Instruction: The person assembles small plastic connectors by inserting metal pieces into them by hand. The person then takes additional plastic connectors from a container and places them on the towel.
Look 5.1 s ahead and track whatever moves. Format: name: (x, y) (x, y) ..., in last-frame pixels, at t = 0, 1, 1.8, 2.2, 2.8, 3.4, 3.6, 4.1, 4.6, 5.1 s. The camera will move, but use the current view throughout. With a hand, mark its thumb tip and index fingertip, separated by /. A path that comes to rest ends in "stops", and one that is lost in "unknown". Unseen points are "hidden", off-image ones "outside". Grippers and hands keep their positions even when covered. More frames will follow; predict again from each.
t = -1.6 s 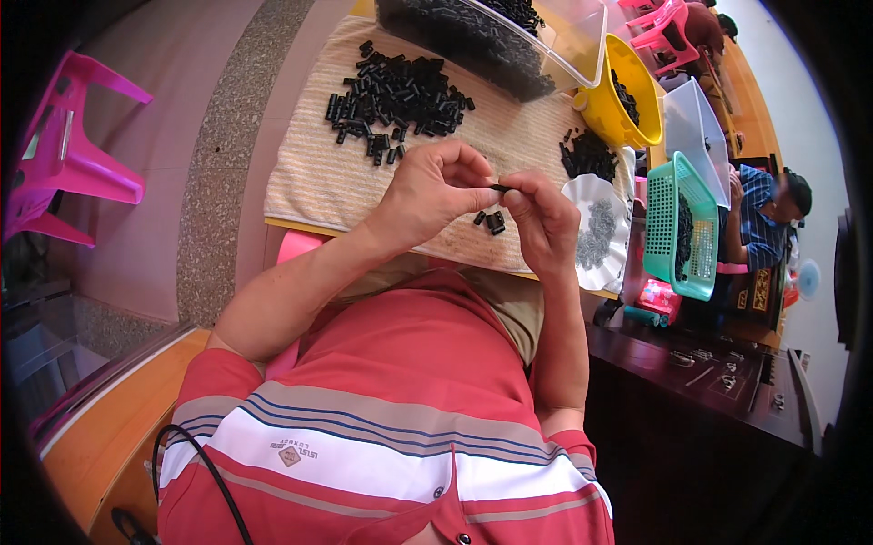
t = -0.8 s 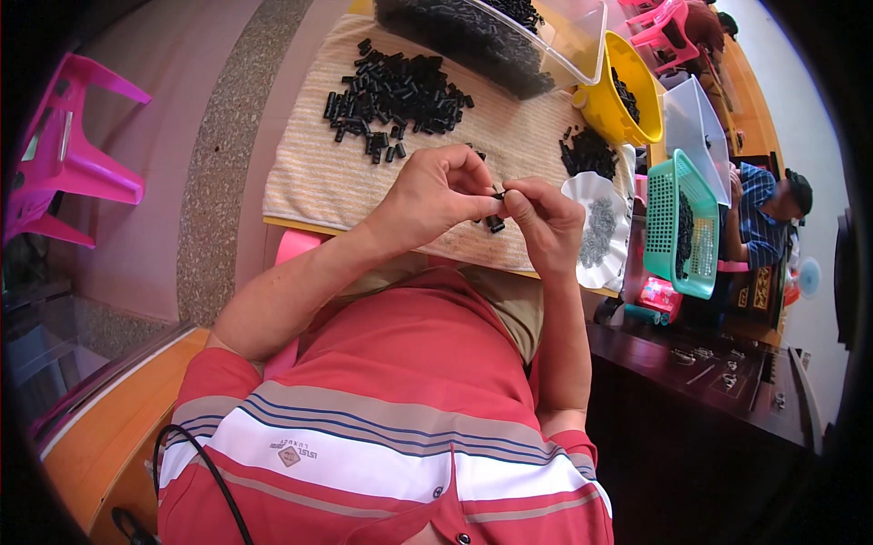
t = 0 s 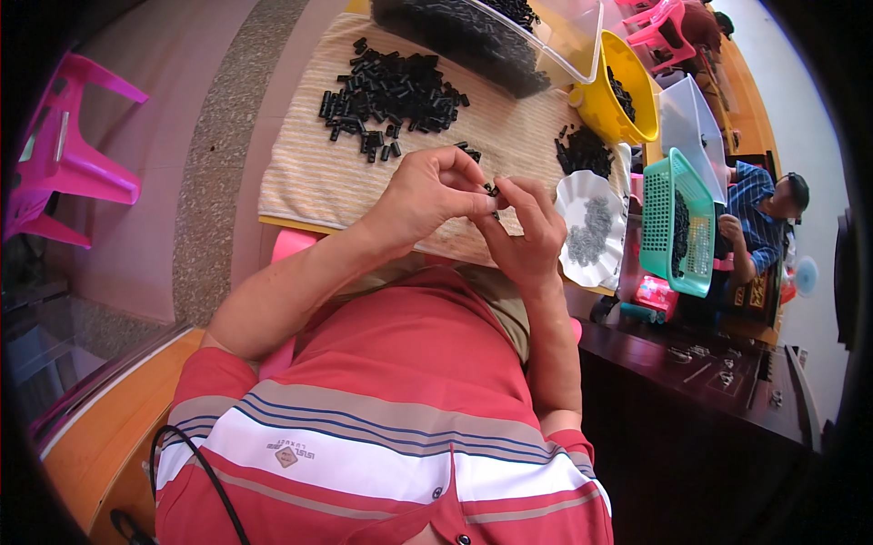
black plastic connector: (492, 192) (655, 130) hidden hidden hidden hidden hidden hidden hidden hidden
small black plastic connector piece: hidden hidden hidden hidden (489, 163) (487, 184) (486, 195) (487, 203) (493, 215) (498, 211)
left hand: (491, 203)/(483, 186) (483, 184)/(476, 173) (444, 129)/(438, 118) (448, 131)/(441, 120) (469, 153)/(463, 139) (480, 174)/(481, 171) (482, 176)/(482, 174) (483, 183)/(481, 180) (488, 205)/(486, 193) (493, 217)/(501, 204)
right hand: (477, 207)/(497, 181) (638, 126)/(659, 122) (485, 162)/(469, 144) (476, 168)/(468, 150) (491, 173)/(488, 152) (482, 193)/(491, 174) (478, 204)/(489, 177) (482, 208)/(489, 186) (498, 217)/(496, 199) (576, 234)/(577, 218)

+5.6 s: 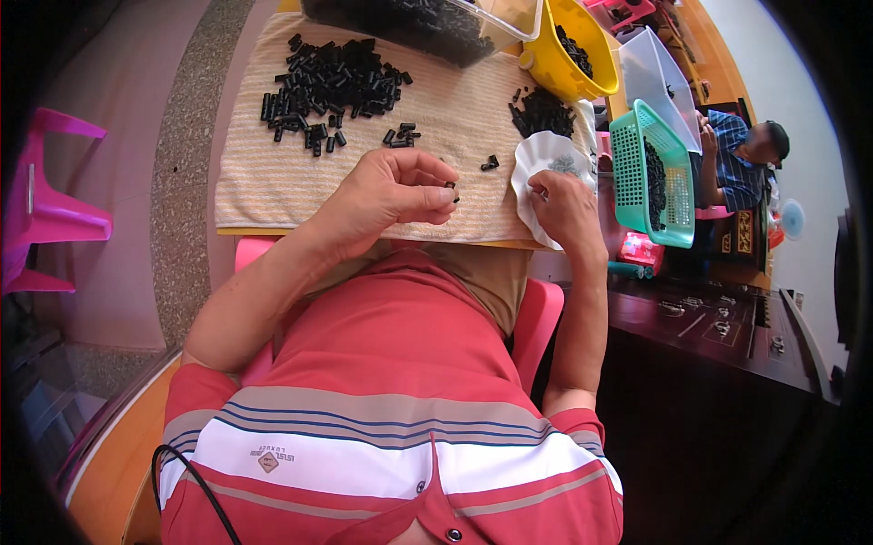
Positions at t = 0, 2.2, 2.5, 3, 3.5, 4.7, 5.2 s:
small black plastic connector piece: (452, 187) (450, 188) (452, 189) (452, 190) (453, 192) (460, 207) (465, 219)
left hand: (449, 193)/(453, 181) (450, 196)/(450, 184) (450, 198)/(451, 185) (451, 198)/(451, 186) (451, 199)/(451, 188) (461, 216)/(457, 204) (465, 232)/(459, 219)
right hand: (540, 194)/(535, 186) (554, 183)/(548, 174) (553, 184)/(551, 179) (546, 182)/(546, 171) (543, 176)/(538, 168) (471, 215)/(476, 209) (472, 222)/(473, 215)

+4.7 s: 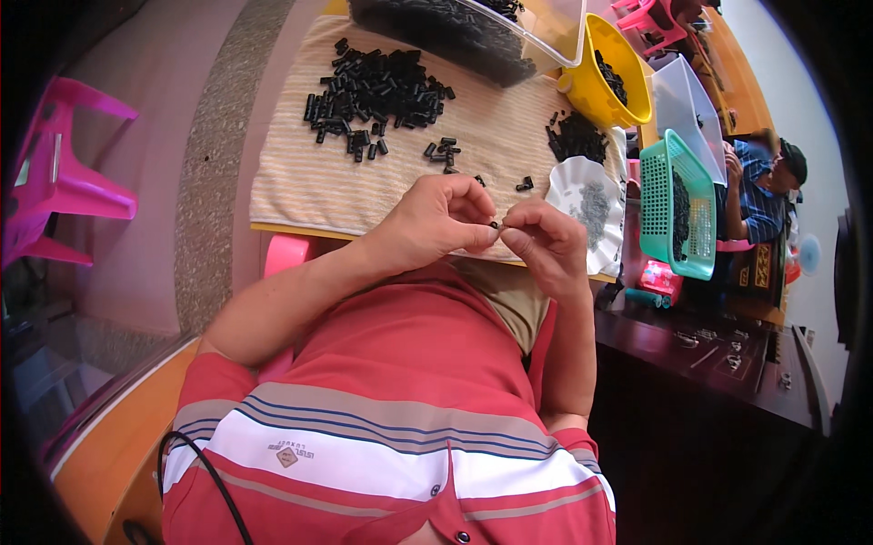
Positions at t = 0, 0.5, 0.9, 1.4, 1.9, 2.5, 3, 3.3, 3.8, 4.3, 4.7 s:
small black plastic connector piece: (494, 225) (497, 237) (501, 237) (491, 206) (488, 194) (479, 183) (478, 184) (481, 189) hidden hidden hidden
black plastic connector: hidden hidden hidden hidden (448, 146) (485, 160) (488, 183) (485, 188) (487, 204) (494, 192) (490, 196)
left hand: (494, 234)/(491, 221) (496, 250)/(492, 236) (496, 246)/(496, 241) (490, 215)/(483, 206) (486, 202)/(477, 197) (480, 194)/(471, 189) (482, 194)/(472, 189) (484, 196)/(473, 193) (485, 197)/(475, 191) stops
right hand: (503, 233)/(508, 228) (504, 240)/(505, 233) (505, 244)/(508, 237) (508, 214)/(504, 198) (466, 155)/(460, 144) (492, 167)/(487, 153) (497, 179)/(490, 174) (489, 188)/(487, 185) (503, 191)/(500, 186) (501, 200)/(496, 184) (495, 202)/(493, 192)

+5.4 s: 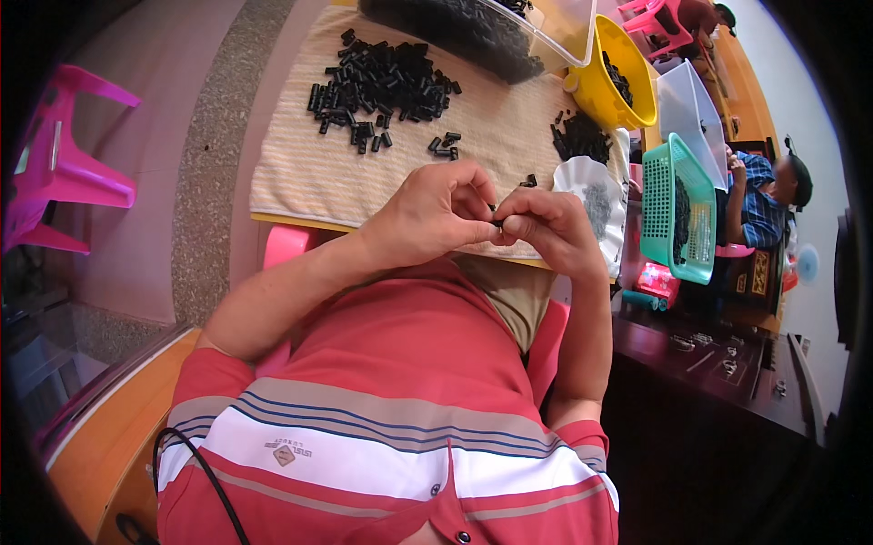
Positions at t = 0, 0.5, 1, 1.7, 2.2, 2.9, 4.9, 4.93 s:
black plastic connector: (498, 222) (497, 211) (496, 216) (497, 206) (497, 199) (546, 189) hidden hidden
left hand: (491, 231)/(489, 205) (491, 220)/(484, 196) (492, 227)/(487, 203) (492, 215)/(483, 198) (492, 209)/(483, 193) (545, 324)/(569, 296) (540, 270)/(545, 262) (540, 262)/(542, 255)
right hand: (504, 225)/(500, 222) (504, 211)/(495, 206) (501, 219)/(499, 218) (494, 227)/(499, 197) (481, 213)/(499, 188) (530, 199)/(551, 175) (485, 175)/(489, 161) (489, 172)/(494, 158)

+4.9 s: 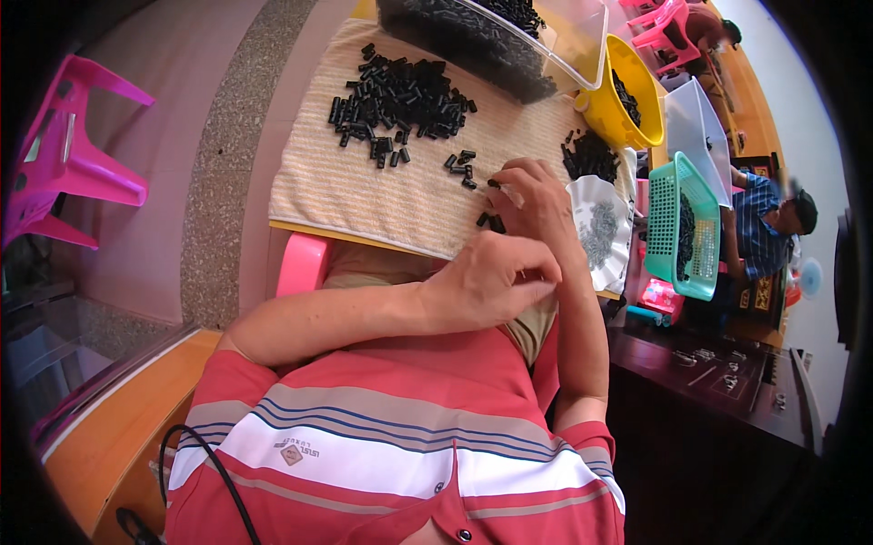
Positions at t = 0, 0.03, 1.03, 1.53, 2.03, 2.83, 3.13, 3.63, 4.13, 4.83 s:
small black plastic connector piece: (494, 183) (498, 180) (529, 208) (518, 212) (520, 213) (518, 218) (517, 221) (522, 235) (514, 221) (477, 126)
left hand: (547, 284)/(551, 277) (547, 276)/(549, 270) (522, 211)/(521, 197) (519, 218)/(517, 198) (521, 221)/(520, 211) (522, 227)/(520, 219) (517, 230)/(518, 221) (516, 244)/(517, 232) (515, 228)/(508, 216) (481, 133)/(473, 124)
right hand: (495, 191)/(500, 178) (499, 189)/(504, 175) (526, 218)/(532, 203) (508, 230)/(521, 203) (590, 217)/(588, 201) (586, 214)/(582, 200) (564, 217)/(566, 210) (526, 245)/(529, 236) (520, 248)/(518, 219) (504, 226)/(498, 211)

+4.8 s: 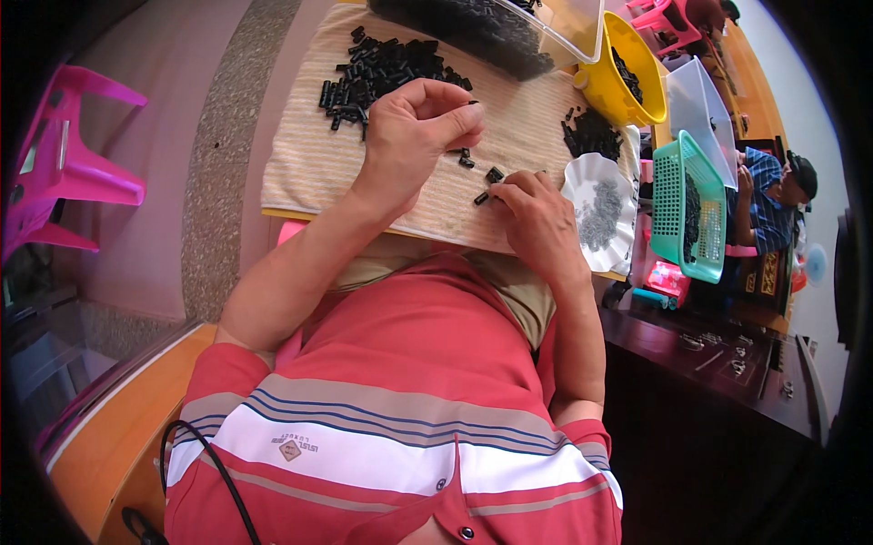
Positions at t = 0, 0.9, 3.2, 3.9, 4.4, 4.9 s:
small black plastic connector piece: (473, 104) (458, 92) (460, 99) (481, 126) (496, 151) (504, 162)
left hand: (478, 110)/(470, 102) (462, 99)/(451, 88) (463, 104)/(456, 96) (482, 131)/(480, 123) (499, 158)/(496, 149) (503, 169)/(504, 163)
right hand: (505, 207)/(499, 192) (481, 176)/(479, 163) (508, 159)/(506, 145) (528, 165)/(529, 152) (579, 23)/(579, 16) (528, 46)/(518, 34)

